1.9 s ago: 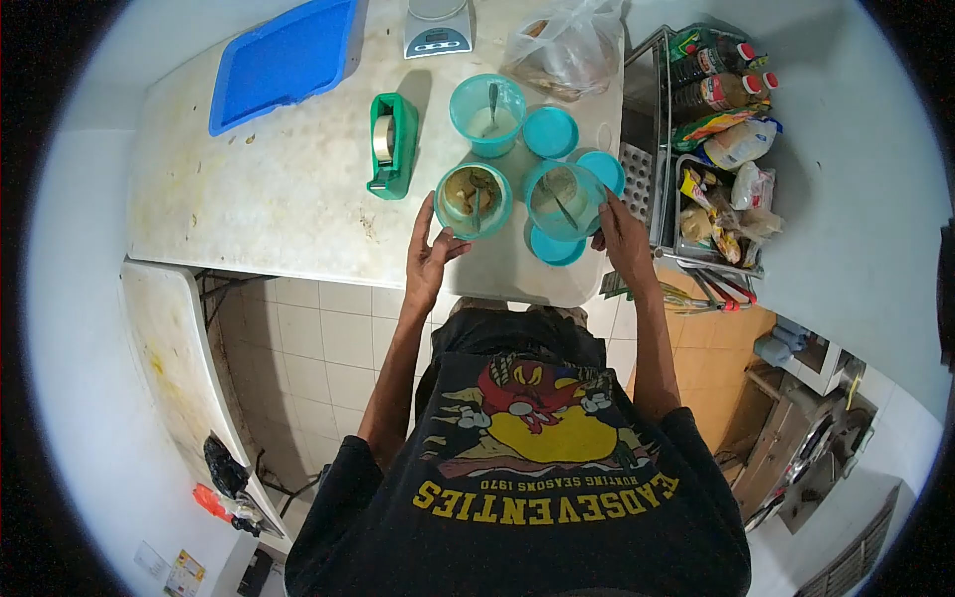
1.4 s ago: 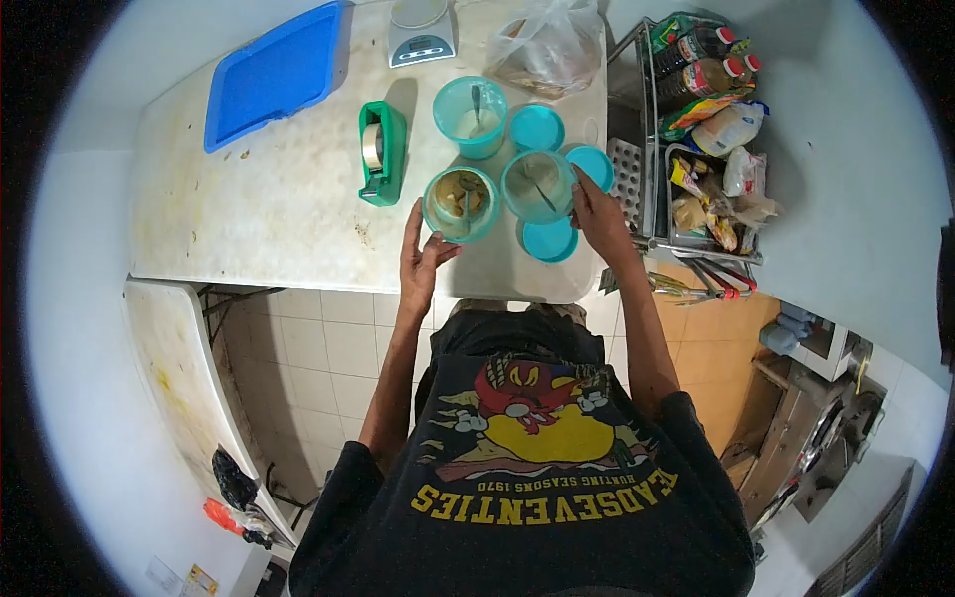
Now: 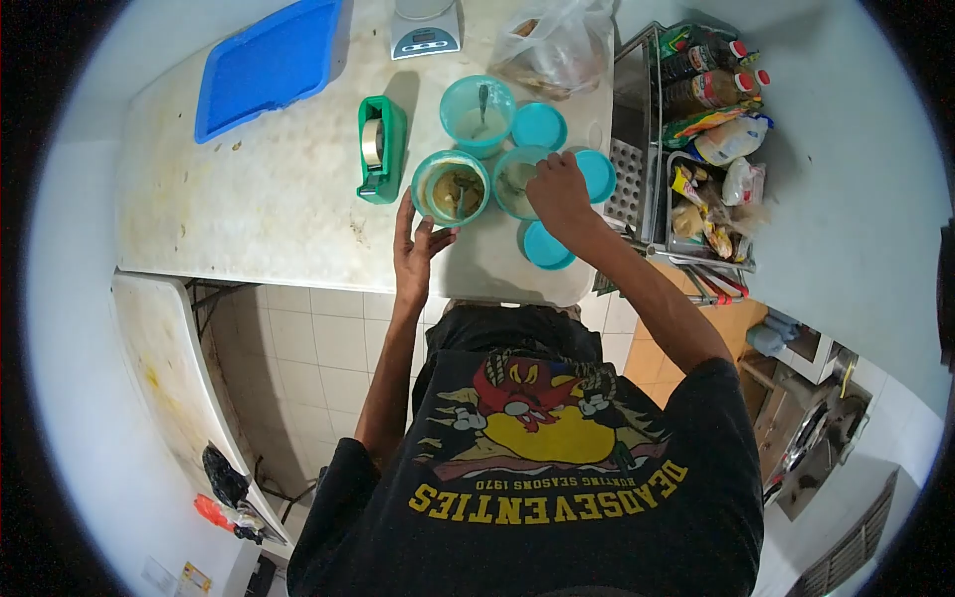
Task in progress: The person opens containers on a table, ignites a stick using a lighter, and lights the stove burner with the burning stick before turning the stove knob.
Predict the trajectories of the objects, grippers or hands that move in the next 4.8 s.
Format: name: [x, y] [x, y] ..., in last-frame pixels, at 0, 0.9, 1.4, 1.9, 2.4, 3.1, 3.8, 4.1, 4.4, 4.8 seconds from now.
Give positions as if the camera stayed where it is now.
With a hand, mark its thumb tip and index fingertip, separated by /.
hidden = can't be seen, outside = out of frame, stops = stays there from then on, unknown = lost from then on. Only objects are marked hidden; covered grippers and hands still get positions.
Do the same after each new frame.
left hand: [427, 217]/[410, 192] [424, 216]/[408, 191] [417, 220]/[394, 197] [528, 257]/[523, 226] [738, 348]/[739, 329] [814, 379]/[812, 373] [811, 430]/[807, 428] [813, 443]/[808, 443] [809, 457]/[806, 454] [805, 456]/[802, 451]
right hand: [547, 196]/[547, 194] [550, 189]/[542, 184] [568, 201]/[565, 187] [674, 285]/[674, 270] [748, 378]/[756, 362] [784, 410]/[779, 388] [790, 454]/[789, 437] [791, 457]/[790, 443] [790, 463]/[791, 452] [786, 478]/[785, 469]

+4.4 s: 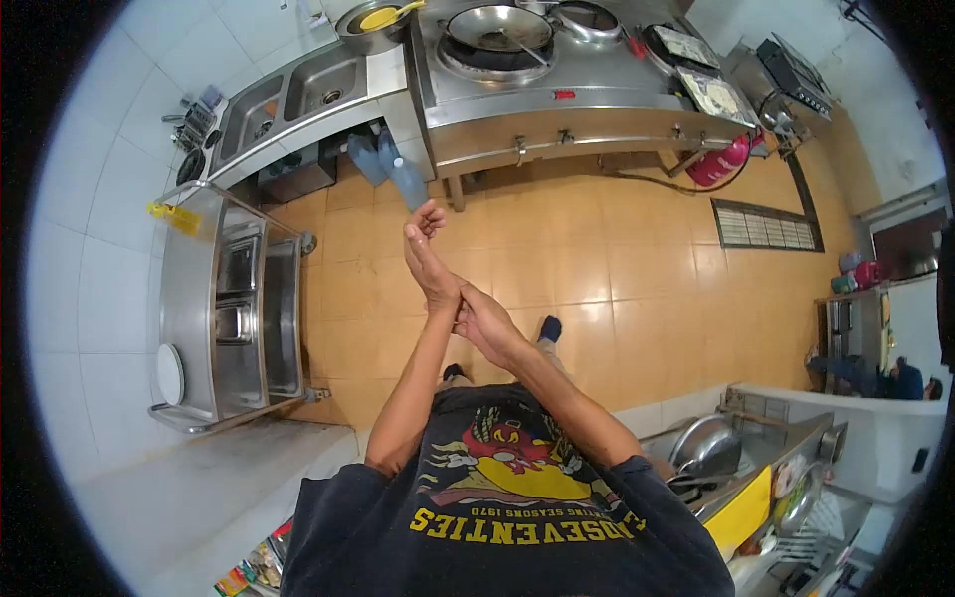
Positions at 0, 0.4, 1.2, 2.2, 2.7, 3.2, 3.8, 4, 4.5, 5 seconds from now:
red lighter: [564, 94] [564, 94] [560, 91] [605, 70] [601, 59] [599, 59] [598, 64] [604, 64] [613, 62] [626, 64]
left hand: [406, 228]/[429, 206] [460, 163]/[468, 157] [501, 101]/[497, 107] [529, 88]/[521, 93] [527, 87]/[519, 92] [510, 86]/[502, 91] [441, 106]/[436, 111] [436, 113]/[430, 117] [477, 93]/[470, 102] [588, 90]/[585, 94]
right hand: [459, 283]/[440, 276] [552, 192]/[533, 194] [566, 100]/[562, 92] [598, 62]/[596, 74] [596, 53]/[596, 64] [596, 49]/[591, 63] [601, 56]/[590, 68] [609, 58]/[596, 69] [612, 56]/[605, 65] [619, 54]/[614, 67]

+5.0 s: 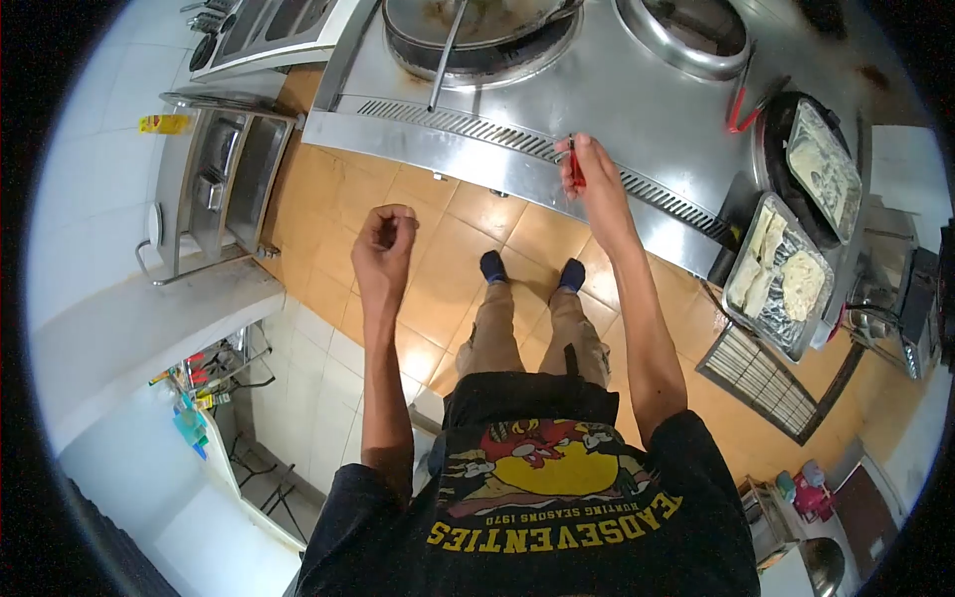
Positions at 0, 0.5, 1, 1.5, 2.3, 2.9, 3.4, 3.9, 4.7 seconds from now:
red lighter: [576, 169] [595, 151] [559, 193] [585, 219] [590, 224] [561, 223] [563, 227] [571, 231] [558, 219]
thin wooden stick: [434, 161] [591, 157] [542, 149] [418, 149] [441, 159] [439, 153] stops
left hand: [407, 215]/[410, 215] [471, 208]/[471, 209] [480, 200]/[481, 200] [417, 191]/[415, 192] [422, 178]/[423, 178] [432, 189]/[424, 182] [438, 180]/[434, 175] [432, 179]/[432, 180] [430, 174]/[430, 169]
right hand: [581, 138]/[558, 156] [607, 123]/[583, 152] [542, 190]/[540, 193] [571, 213]/[570, 211] [577, 220]/[573, 217] [548, 221]/[543, 220] [550, 224]/[547, 219] [557, 229]/[555, 224] [545, 217]/[541, 212]

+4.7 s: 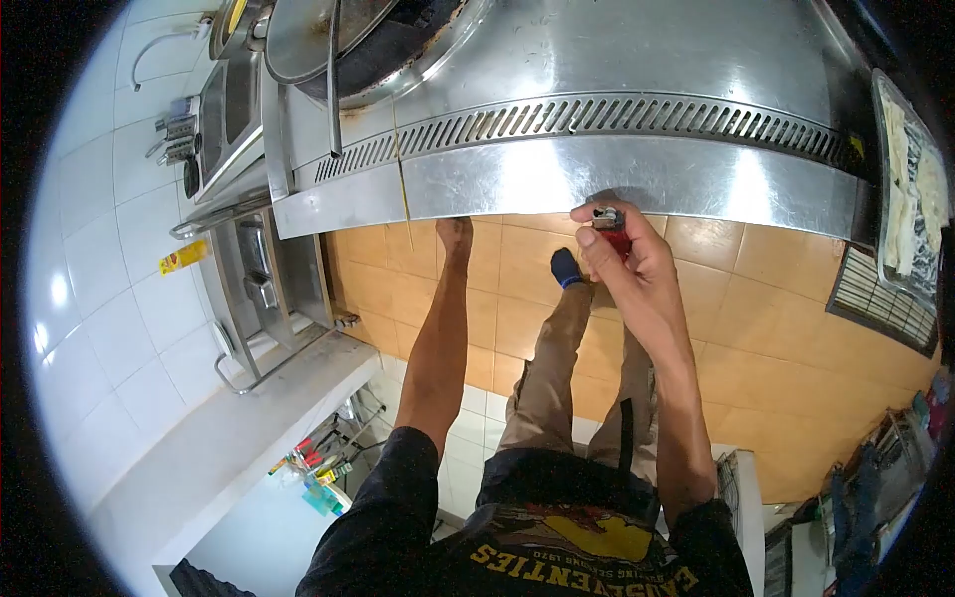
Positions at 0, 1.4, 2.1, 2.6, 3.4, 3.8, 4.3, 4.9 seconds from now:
red lighter: [609, 227] [634, 218] [637, 222] [610, 211] [548, 147] [546, 93] [562, 82] [566, 70]
thin wooden stick: [401, 170] [401, 170] [401, 170] [401, 170] [413, 188] [429, 145] [449, 140] [462, 141]
metal stove knob: hidden hidden [460, 219] [444, 224] [378, 245] hidden hidden hidden
left hand: [450, 201]/[450, 194] [462, 209]/[455, 194] [466, 202]/[460, 201] [399, 243]/[435, 241] [414, 300]/[428, 301] [424, 276]/[442, 279] [435, 279]/[456, 283] [442, 289]/[462, 294]
right hand: [585, 235]/[579, 224] [609, 224]/[603, 215] [611, 228]/[605, 216] [584, 224]/[580, 212] [551, 102]/[540, 159] [552, 63]/[547, 120] [555, 61]/[561, 101] [573, 52]/[557, 90]

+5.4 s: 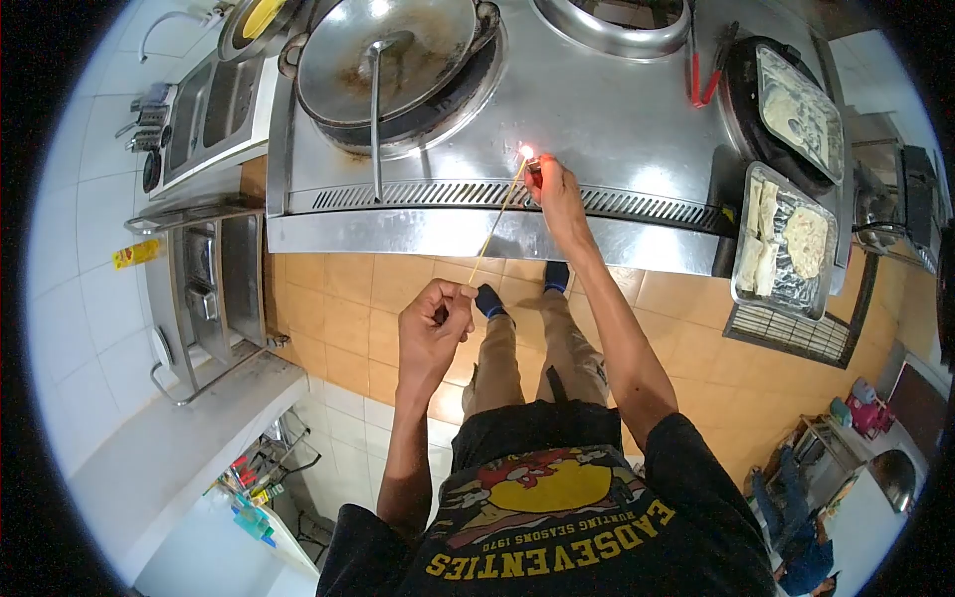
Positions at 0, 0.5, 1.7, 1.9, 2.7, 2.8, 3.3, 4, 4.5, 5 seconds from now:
red lighter: [536, 172] [537, 172] [536, 171] [535, 171] [538, 171] [538, 171] [535, 169] [538, 171] [555, 241] [546, 314]
thin wooden stick: [497, 221] [495, 217] [493, 214] [494, 213] [495, 212] [495, 212] [494, 208] [492, 203] [479, 177] [474, 164]
right hand: [544, 160]/[530, 182] [545, 157]/[528, 178] [545, 152]/[529, 175] [548, 149]/[526, 175] [546, 152]/[533, 176] [546, 152]/[533, 176] [546, 148]/[530, 178] [531, 180]/[535, 168] [540, 240]/[540, 258] [527, 311]/[531, 315]

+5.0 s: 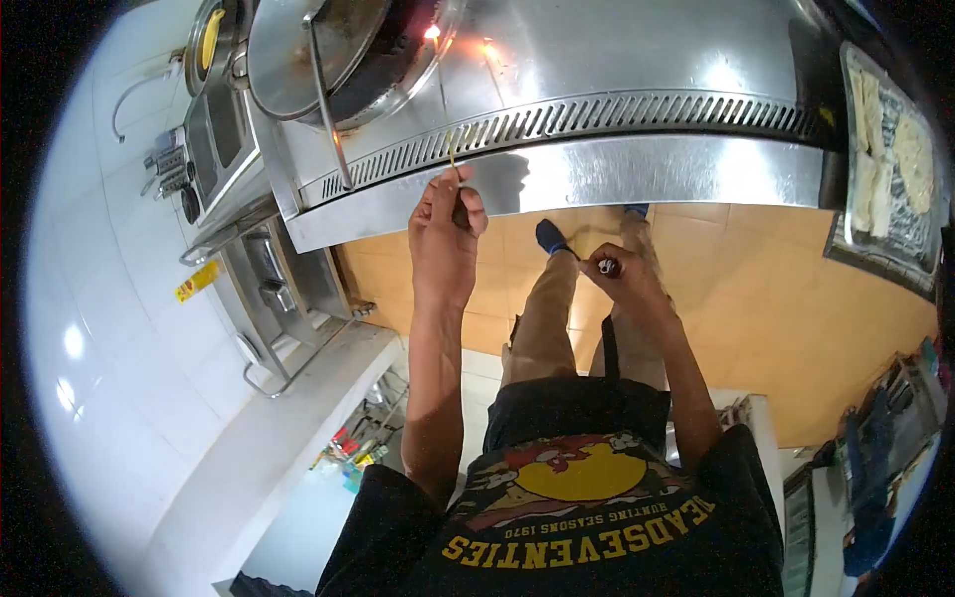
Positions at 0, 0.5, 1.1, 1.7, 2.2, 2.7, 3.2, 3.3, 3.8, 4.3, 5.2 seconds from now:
red lighter: [609, 267] [633, 281] [645, 280] [652, 275] [654, 272] [658, 273] [661, 281] [663, 281] [665, 277] [666, 277] [539, 326]
thin wooden stick: [445, 104] [429, 40] [390, 21] [387, 10] [387, 11] [384, 12] [393, 7] [394, 6] [381, 2] [466, 50] [335, 261]
left hand: [447, 177]/[465, 170] [430, 86]/[443, 77] [396, 35]/[394, 26] [396, 20]/[391, 14] [397, 21]/[390, 15] [388, 21]/[383, 14] [413, 22]/[406, 14] [411, 18]/[405, 10] [388, 16]/[385, 3] [506, 125]/[519, 109] [342, 277]/[357, 272]
right hand: [583, 267]/[591, 270] [613, 280]/[618, 283] [625, 278]/[631, 280] [633, 271]/[637, 274] [634, 271]/[638, 273] [638, 271]/[641, 272] [642, 278]/[645, 280] [644, 278]/[647, 279] [647, 269]/[651, 277] [646, 272]/[650, 275] [508, 326]/[531, 321]

